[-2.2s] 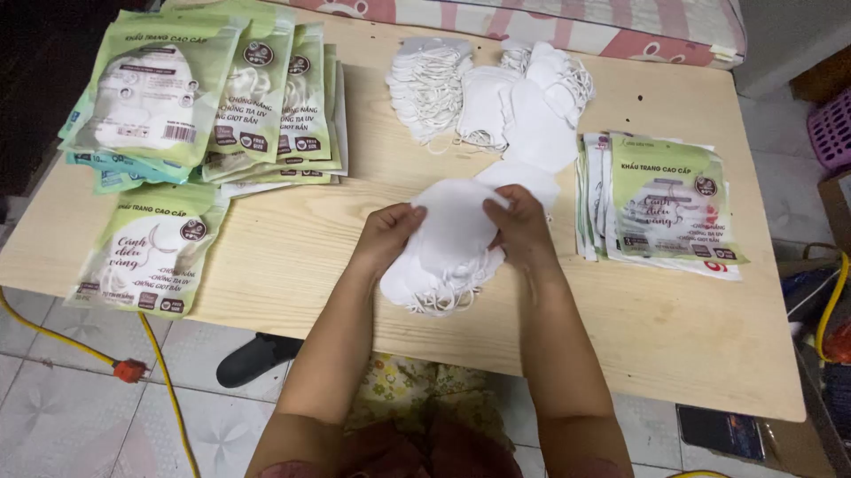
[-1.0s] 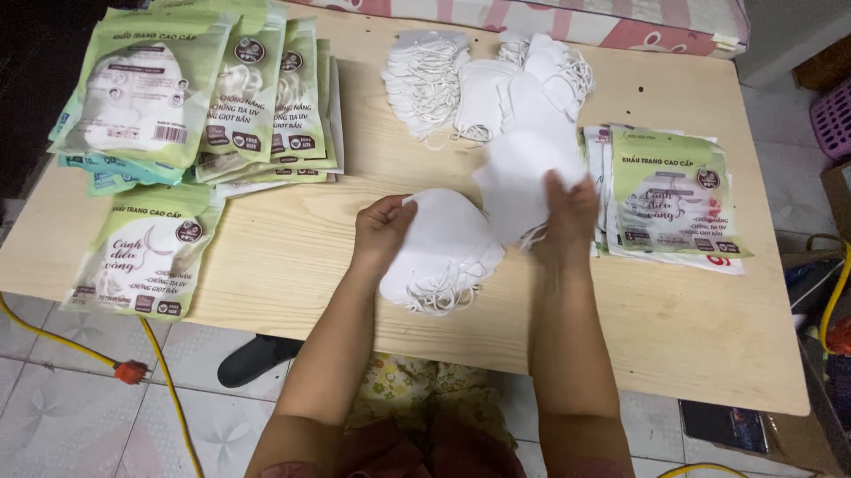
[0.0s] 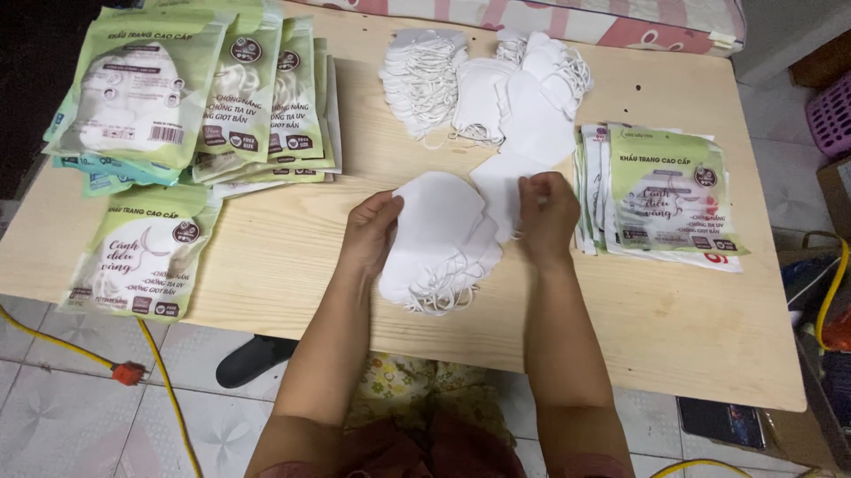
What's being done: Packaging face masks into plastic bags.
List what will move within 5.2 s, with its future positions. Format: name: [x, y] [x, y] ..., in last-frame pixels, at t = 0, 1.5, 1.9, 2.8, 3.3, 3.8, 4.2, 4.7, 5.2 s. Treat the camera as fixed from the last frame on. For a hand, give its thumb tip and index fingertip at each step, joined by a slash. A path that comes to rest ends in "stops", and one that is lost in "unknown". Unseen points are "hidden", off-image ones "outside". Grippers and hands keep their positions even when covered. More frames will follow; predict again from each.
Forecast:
stack of white face masks: [437, 243] [438, 252] [432, 257] [434, 256] [430, 261] [434, 251] stops
white face mask: [509, 189] [535, 167] [430, 230] [439, 229] [452, 217] [436, 238] hidden hidden hidden
white face mask: hidden hidden hidden hidden hidden [508, 182] [504, 192] [525, 175] [435, 224]
left hand: [400, 201]/[404, 193] [417, 216]/[423, 208] [405, 195]/[417, 201] [392, 189]/[410, 208] [401, 205]/[409, 204] [415, 213]/[415, 211] [414, 216]/[409, 181] [418, 222]/[422, 210] [410, 204]/[417, 207]
right hand: [521, 180]/[530, 185] [575, 167]/[595, 148] [464, 218]/[464, 190] [491, 213]/[494, 206] [505, 207]/[510, 198] [477, 210]/[478, 204] [510, 195]/[547, 163] [545, 171]/[558, 166] [458, 214]/[465, 190]

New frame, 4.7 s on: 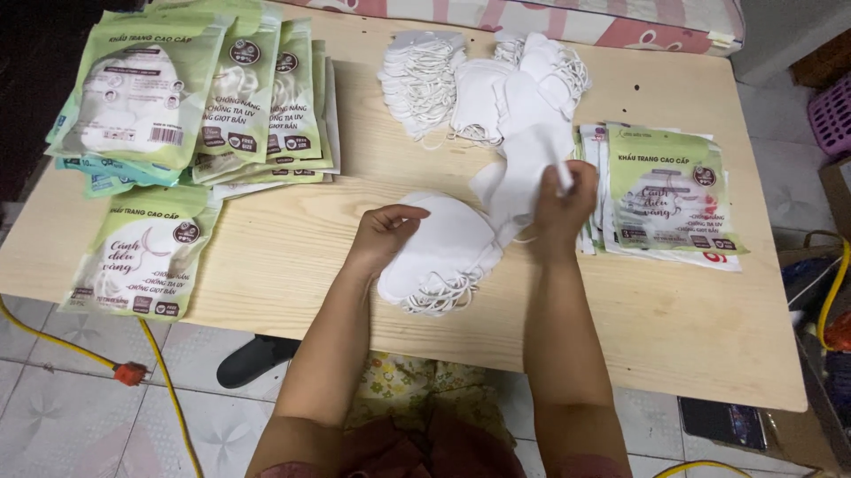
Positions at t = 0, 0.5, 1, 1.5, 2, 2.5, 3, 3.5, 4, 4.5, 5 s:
stack of white face masks: [437, 252] [434, 254] [438, 249] [438, 248] [431, 243] [413, 224] [384, 209] [388, 201] [408, 219] [413, 222] [414, 228]
loose pile of white face masks: hidden hidden hidden hidden hidden [444, 268] [436, 252] [424, 235] stops
white face mask: [528, 175] [438, 225] [439, 236] hidden hidden hidden hidden hidden hidden hidden hidden
white face mask: hidden [516, 187] [509, 193] [537, 163] [432, 222] [408, 211] hidden hidden hidden hidden hidden
white face mask: hidden hidden hidden hidden hidden hidden hidden [460, 205] [484, 186] [493, 184] [441, 206]
left hand: [421, 222]/[425, 211] [413, 204]/[421, 208] [422, 216]/[422, 218] [409, 205]/[421, 210] [395, 195]/[415, 206] [368, 193]/[381, 189] [349, 188]/[363, 184] [363, 186]/[375, 185] [384, 196]/[394, 189] [389, 197]/[400, 192] [397, 198]/[410, 197]
right hand: [548, 171]/[561, 167] [461, 215]/[468, 191] [512, 198]/[544, 177] [556, 171]/[587, 146] [464, 249]/[452, 213] [471, 208]/[470, 203] [420, 274]/[422, 248] [489, 191]/[498, 184] [481, 198]/[512, 153] [529, 172]/[534, 170] [485, 185]/[494, 180]

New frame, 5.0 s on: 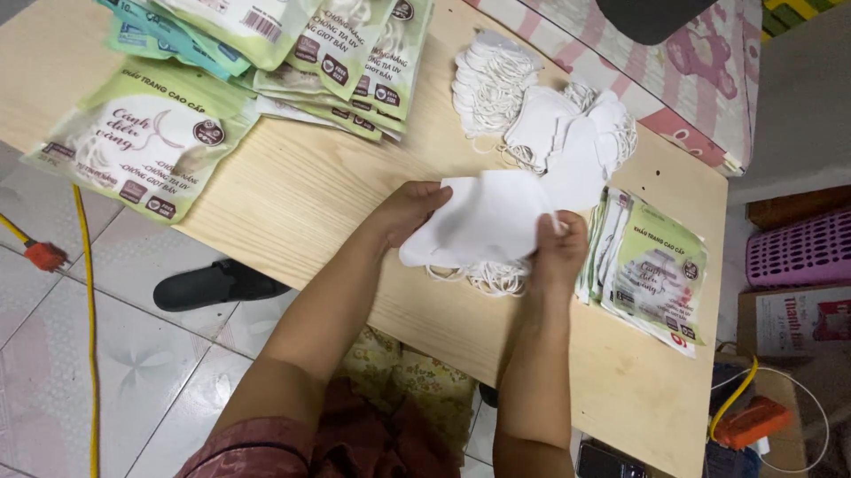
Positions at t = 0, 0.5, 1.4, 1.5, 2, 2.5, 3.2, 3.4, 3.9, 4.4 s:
white face mask: [495, 216] [465, 218] hidden hidden hidden hidden hidden hidden hidden hidden
white face mask: hidden hidden hidden hidden hidden [522, 215] [598, 223] [575, 244] [478, 233] [509, 242]
left hand: [452, 192]/[460, 195] [452, 189]/[464, 191] [453, 185]/[464, 189] [453, 185]/[465, 188] [451, 187]/[461, 188] [454, 186]/[466, 189] [454, 196]/[462, 200] [457, 199]/[464, 202] [462, 206]/[470, 213] [458, 204]/[468, 208]
right hand: [545, 214]/[556, 213] [562, 209]/[565, 214] [537, 221]/[565, 210] [535, 223]/[564, 211] [531, 221]/[551, 211] [539, 213]/[560, 206] [633, 229]/[642, 234] [589, 225]/[603, 224] [522, 222]/[532, 218] [562, 221]/[570, 222]

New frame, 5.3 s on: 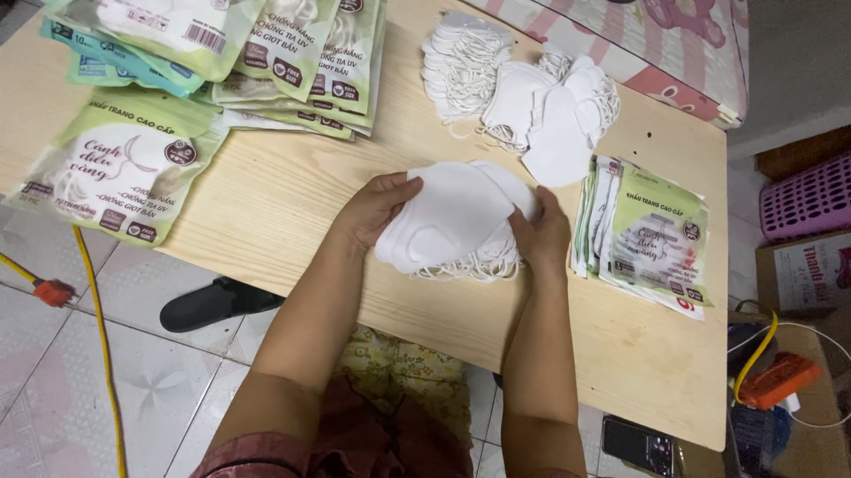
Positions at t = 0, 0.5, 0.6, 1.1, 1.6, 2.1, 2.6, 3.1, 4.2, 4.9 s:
white face mask: [512, 194] [547, 182] [571, 188] [448, 218] [439, 203] hidden hidden hidden hidden hidden
white face mask: hidden hidden hidden hidden hidden [517, 200] [481, 211] [444, 206] hidden hidden
right hand: [513, 211]/[540, 190] [575, 191]/[586, 197] [607, 191]/[609, 194] [489, 202]/[494, 199] [511, 208]/[541, 193] [521, 200]/[544, 186] [519, 195]/[528, 194] [526, 183]/[521, 187] [508, 203]/[541, 186] [544, 186]/[566, 181]

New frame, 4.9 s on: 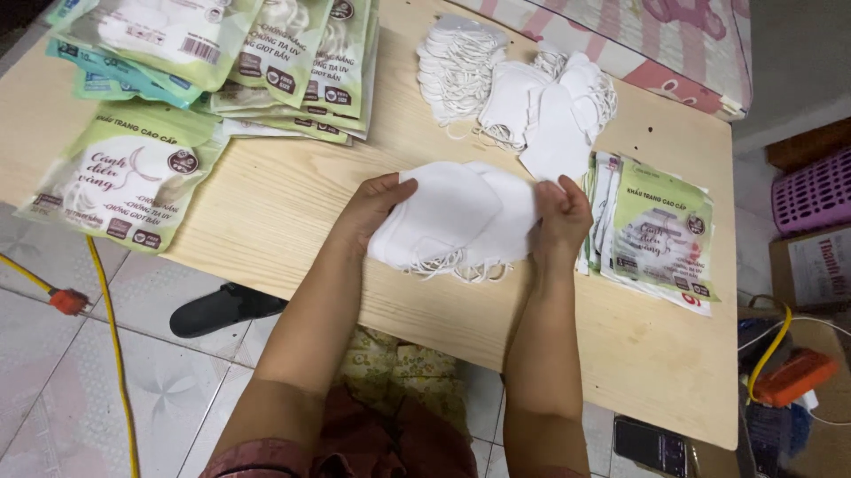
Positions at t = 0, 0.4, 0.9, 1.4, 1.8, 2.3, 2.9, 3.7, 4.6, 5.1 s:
stack of white face masks: [432, 216] [431, 223] [432, 223] [436, 225] [428, 201] [416, 196] [435, 224] [441, 239] [429, 225] [440, 231]
white face mask: [509, 212] [543, 195] [578, 199] [464, 216] [428, 196] hidden hidden hidden hidden hidden
white face mask: hidden hidden hidden hidden hidden hidden [511, 211] [455, 233] [436, 217] hidden
left hand: [416, 186]/[420, 181] [424, 192]/[426, 187] [425, 191]/[428, 187] [427, 193]/[430, 188] [400, 172]/[405, 166] [390, 166]/[398, 156] [416, 189]/[422, 182] [439, 206]/[442, 200] [415, 191]/[421, 180] [430, 198]/[432, 192]
right hand: [541, 185]/[564, 180] [593, 189]/[604, 191] [631, 190]/[628, 199] [499, 191]/[510, 187] [522, 187]/[526, 190] [497, 223]/[514, 213] [522, 208]/[547, 199] [479, 228]/[492, 197] [531, 213]/[570, 199] [559, 201]/[604, 178]

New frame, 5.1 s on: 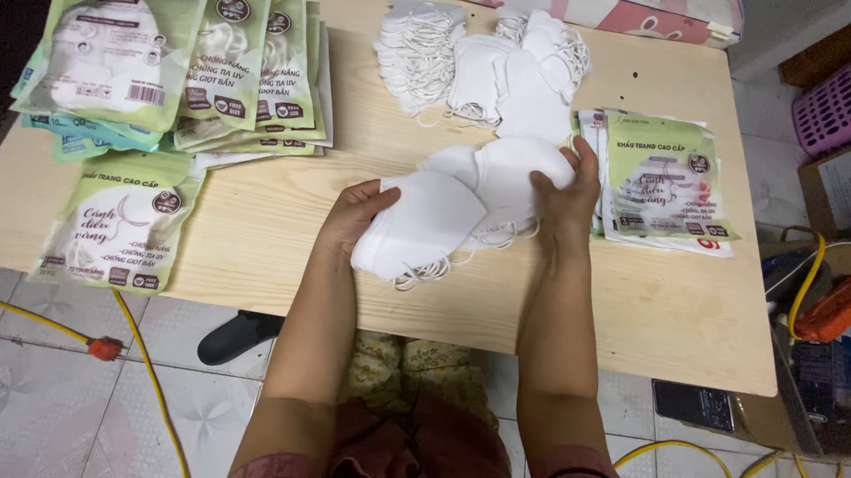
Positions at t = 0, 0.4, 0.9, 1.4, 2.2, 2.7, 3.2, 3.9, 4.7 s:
stack of white face masks: [416, 226] [416, 225] [407, 230] [410, 231] [413, 233] [419, 238] [417, 226] [417, 236] [397, 210]
white face mask: [521, 181] [517, 179] [471, 206] [428, 214] [424, 221] [423, 228] hidden hidden hidden
left hand: [400, 195]/[402, 187] [401, 195]/[402, 188] [401, 195]/[403, 189] [403, 197]/[405, 189] [407, 199]/[410, 193] [410, 211]/[412, 191] [404, 200]/[405, 185] [415, 201]/[414, 194] [392, 162]/[396, 146]
right hand: [538, 172]/[580, 139] [564, 156]/[573, 153] [511, 168]/[519, 161] [468, 183]/[474, 176] [457, 192]/[462, 183] [498, 186]/[536, 157] [520, 182]/[522, 176] [444, 200]/[442, 191] [445, 215]/[449, 187]

